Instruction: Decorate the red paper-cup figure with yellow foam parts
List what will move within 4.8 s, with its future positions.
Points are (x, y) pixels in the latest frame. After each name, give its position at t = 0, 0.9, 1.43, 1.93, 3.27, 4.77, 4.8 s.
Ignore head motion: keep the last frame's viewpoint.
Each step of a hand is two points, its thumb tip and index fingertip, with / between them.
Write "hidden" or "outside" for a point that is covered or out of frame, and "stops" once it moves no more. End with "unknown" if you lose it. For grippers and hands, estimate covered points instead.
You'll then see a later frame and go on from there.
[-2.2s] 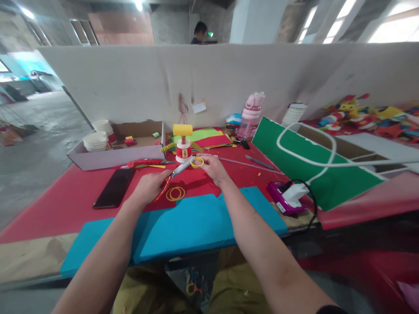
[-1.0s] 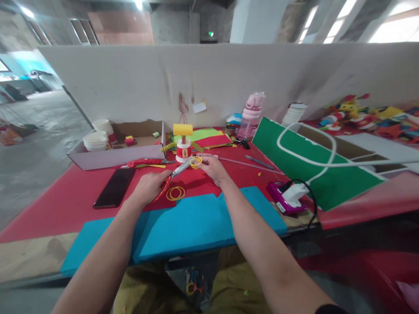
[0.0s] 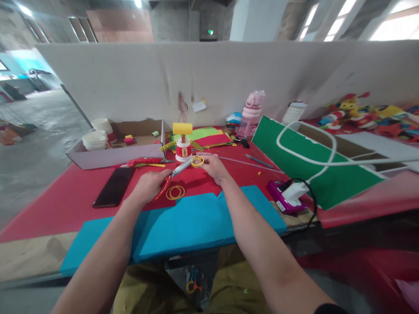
red-handled scissors: (172, 174) (172, 175) (172, 175) (171, 173) (173, 156) (189, 161) (189, 161)
yellow foam disc: (198, 161) (198, 161) (198, 162) (202, 159) (205, 149) stops
left hand: (166, 180)/(170, 172) (166, 181)/(170, 174) (165, 181)/(170, 174) (164, 180)/(170, 172) (175, 164)/(177, 152) (186, 172)/(187, 158) (186, 172)/(187, 158)
right hand: (192, 162)/(190, 161) (194, 160)/(191, 161) (192, 163)/(191, 162) (199, 158)/(198, 159) (205, 148)/(207, 148) (203, 149)/(203, 149) (203, 149)/(203, 149)

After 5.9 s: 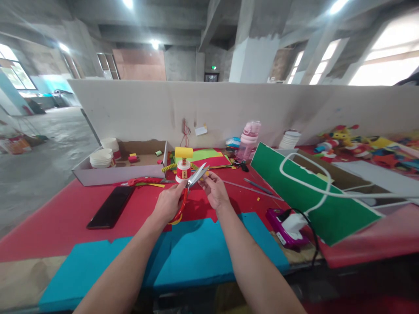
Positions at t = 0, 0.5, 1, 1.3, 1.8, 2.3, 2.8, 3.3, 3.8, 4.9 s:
red-handled scissors: (188, 184) (187, 185) (187, 185) (173, 178) (174, 181) (173, 180) (184, 185) stops
yellow foam disc: (206, 174) (207, 174) (207, 174) (198, 179) (185, 188) (187, 183) (206, 175) stops
left hand: (180, 197)/(187, 182) (180, 196)/(186, 184) (181, 196)/(186, 186) (182, 184)/(179, 174) (186, 189)/(183, 175) (186, 185)/(181, 171) (182, 193)/(184, 181) (184, 193)/(185, 181) (184, 193)/(185, 181) (178, 195)/(184, 181)
right hand: (203, 174)/(204, 174) (203, 174)/(204, 174) (202, 174)/(203, 174) (196, 179)/(197, 177) (183, 190)/(185, 181) (187, 183)/(188, 182) (201, 174)/(201, 174) stops

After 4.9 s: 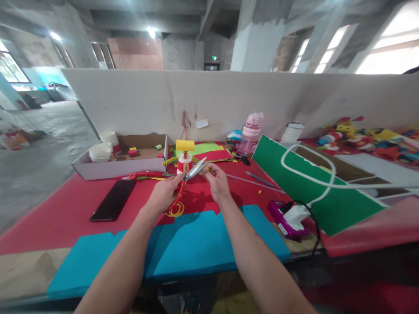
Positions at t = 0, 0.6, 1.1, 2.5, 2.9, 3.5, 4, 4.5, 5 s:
red-handled scissors: (186, 177) (185, 178) (185, 178) (182, 180) (182, 180) (181, 181) (179, 181) (170, 171) (170, 172)
yellow foam disc: (206, 168) (205, 169) (205, 169) (204, 170) (203, 169) (203, 170) (202, 172) (192, 176) (188, 178)
left hand: (180, 188)/(186, 174) (181, 188)/(186, 174) (179, 187)/(186, 174) (175, 188)/(184, 176) (177, 188)/(184, 177) (177, 189)/(185, 179) (175, 188)/(182, 179) (185, 178)/(180, 165) (187, 182)/(181, 168)
right hand: (202, 168)/(202, 168) (201, 168)/(202, 168) (201, 169)/(202, 168) (200, 170)/(200, 169) (200, 169)/(200, 169) (200, 170)/(200, 169) (199, 172)/(199, 170) (191, 176)/(193, 174) (185, 180)/(186, 177)

